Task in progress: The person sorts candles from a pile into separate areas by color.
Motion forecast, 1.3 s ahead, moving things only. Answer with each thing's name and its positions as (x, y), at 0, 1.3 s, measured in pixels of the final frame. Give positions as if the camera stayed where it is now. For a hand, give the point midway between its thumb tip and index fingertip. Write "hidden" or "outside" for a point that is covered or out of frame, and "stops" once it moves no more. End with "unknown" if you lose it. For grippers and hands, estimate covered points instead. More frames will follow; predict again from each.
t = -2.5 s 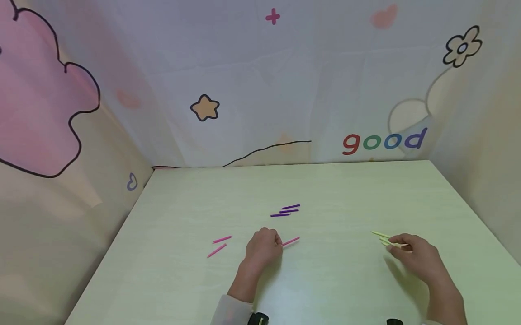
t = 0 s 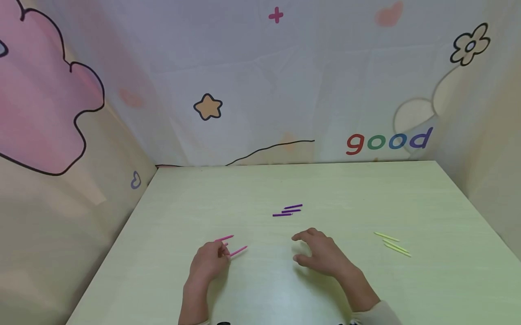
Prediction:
pink candle: (239, 251) (219, 256)
left hand: (232, 250) (214, 256)

